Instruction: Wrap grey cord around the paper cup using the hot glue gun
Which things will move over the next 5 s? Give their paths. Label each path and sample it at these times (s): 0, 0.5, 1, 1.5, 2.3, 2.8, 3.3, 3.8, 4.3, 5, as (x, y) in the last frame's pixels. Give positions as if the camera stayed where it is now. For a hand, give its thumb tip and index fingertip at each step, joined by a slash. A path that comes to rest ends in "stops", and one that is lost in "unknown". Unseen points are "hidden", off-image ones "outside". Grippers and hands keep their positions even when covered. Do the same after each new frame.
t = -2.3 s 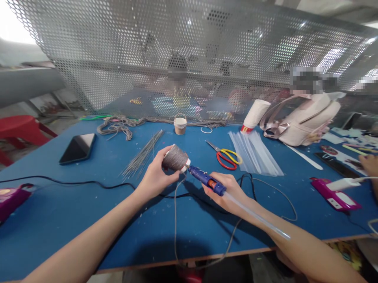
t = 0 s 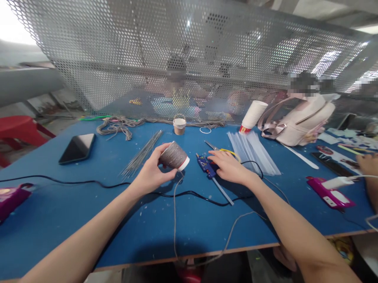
paper cup wrapped in grey cord: (175, 156) (180, 159) (183, 166) (185, 169) (184, 170) (184, 170) (184, 170) (184, 170) (187, 172) (189, 167)
length of grey cord: (175, 222) (174, 223) (210, 226) stops
left hand: (176, 169)/(173, 146) (179, 171)/(176, 146) (186, 177)/(184, 155) (187, 180)/(186, 158) (189, 179)/(186, 158) (187, 177)/(186, 158) (183, 175)/(185, 158) (182, 173)/(185, 159) (177, 166)/(184, 163) (187, 178)/(189, 158)
right hand: (219, 168)/(207, 162) (188, 185)/(190, 177) (195, 177)/(192, 180) (195, 175)/(196, 180) (195, 176)/(196, 180) (196, 175)/(197, 180) (196, 175)/(197, 179) (195, 174)/(198, 177) (188, 188)/(189, 167) (188, 184)/(193, 163)

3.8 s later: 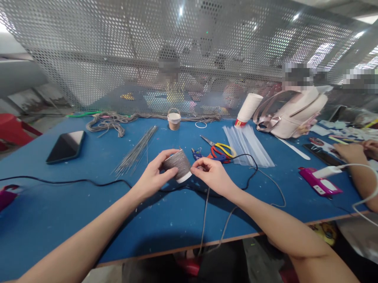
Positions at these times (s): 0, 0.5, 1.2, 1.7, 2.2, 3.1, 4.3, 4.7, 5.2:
paper cup wrapped in grey cord: (179, 166) (182, 167) (184, 163) (183, 163) (171, 153) stops
blue hot glue gun: (206, 157) (206, 157) (206, 157) (206, 157) (203, 159) (219, 149) (199, 176) (200, 177) (203, 173)
length of grey cord: (205, 219) (205, 219) (205, 218) (206, 219) (200, 218) (194, 210) stops
left hand: (177, 168)/(179, 154) (171, 162)/(179, 159) (182, 174)/(183, 153) (183, 176)/(179, 160) (175, 165)/(164, 158) (176, 164)/(167, 157) (174, 164)/(165, 160) stops
right hand: (190, 169)/(193, 172) (183, 183)/(184, 162) (183, 179)/(188, 159) (184, 182)/(187, 160) (208, 161)/(198, 153) (213, 161)/(212, 148) (196, 184)/(202, 186) (197, 184)/(201, 187) (199, 179)/(207, 184)

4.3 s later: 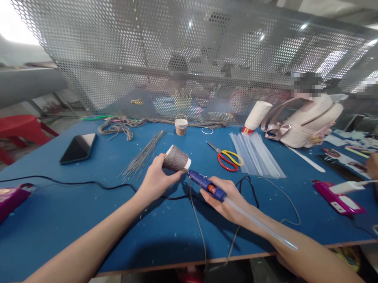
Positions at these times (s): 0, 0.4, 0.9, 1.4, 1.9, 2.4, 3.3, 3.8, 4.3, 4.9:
blue hot glue gun: (207, 185) (207, 186) (211, 182) (213, 178) (207, 189) (215, 175) (217, 174) (217, 173) (219, 171) (205, 168)
right hand: (203, 192)/(209, 195) (204, 192)/(209, 196) (206, 188)/(215, 193) (208, 184)/(219, 190) (203, 194)/(210, 199) (209, 183)/(219, 188) (210, 183)/(222, 188) (210, 183)/(223, 189) (211, 181)/(224, 186) (219, 167)/(206, 165)

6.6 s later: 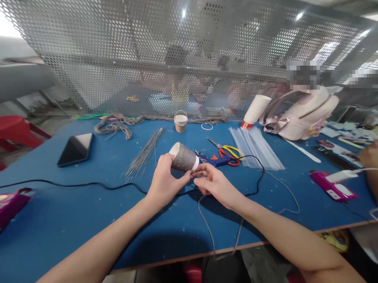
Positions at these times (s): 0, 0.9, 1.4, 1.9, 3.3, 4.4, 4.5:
paper cup wrapped in grey cord: (184, 158) (184, 163) (187, 166) (187, 167) (189, 168) (191, 163) (192, 164)
length of grey cord: (205, 220) (216, 221) (218, 222) (218, 221) (219, 221) (218, 224) (218, 224)
left hand: (187, 169)/(179, 164) (190, 173)/(182, 164) (192, 176)/(187, 167) (189, 175)/(187, 169) (188, 170)/(185, 172) (189, 171)/(190, 154) (190, 176)/(191, 153)
right hand: (193, 182)/(194, 173) (199, 170)/(195, 176) (198, 172)/(197, 176) (199, 170)/(199, 175) (201, 171)/(202, 176) (195, 175)/(199, 164) (195, 174)/(199, 164)

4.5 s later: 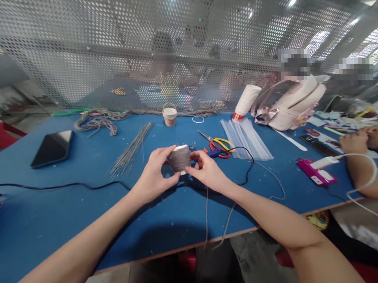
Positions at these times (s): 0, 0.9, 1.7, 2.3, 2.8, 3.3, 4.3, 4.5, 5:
paper cup wrapped in grey cord: (180, 159) (178, 161) (177, 161) (168, 152) (162, 148) stops
blue hot glue gun: (204, 155) (204, 155) (204, 155) (204, 155) (196, 156) (200, 143) (197, 169) stops
length of grey cord: (207, 217) (207, 217) (207, 217) (173, 204) (186, 208) stops
left hand: (178, 172)/(178, 147) (180, 170)/(174, 155) (177, 170)/(174, 155) (171, 162)/(157, 154) (166, 159)/(151, 151) stops
right hand: (183, 170)/(188, 159) (183, 170)/(186, 161) (190, 167)/(188, 172) (179, 223)/(174, 211) (209, 159)/(196, 155) (207, 153)/(201, 142) (195, 177)/(201, 179) (195, 176)/(203, 179) (194, 179)/(204, 182)

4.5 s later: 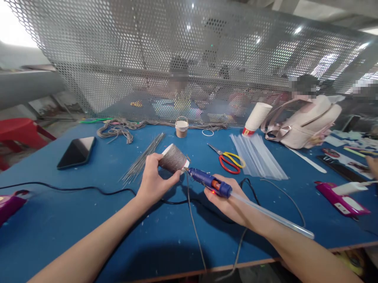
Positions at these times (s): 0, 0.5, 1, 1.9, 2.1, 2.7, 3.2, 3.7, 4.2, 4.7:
blue hot glue gun: (210, 182) (209, 184) (208, 187) (208, 187) (213, 179) (214, 181) (217, 175) (218, 172) (210, 185) (218, 171)
right hand: (207, 190)/(214, 194) (206, 193)/(216, 197) (206, 194)/(214, 198) (207, 194)/(214, 198) (210, 186)/(218, 190) (211, 189)/(218, 193) (213, 186)/(224, 189) (214, 184)/(227, 189) (207, 193)/(217, 199) (214, 183)/(225, 187)

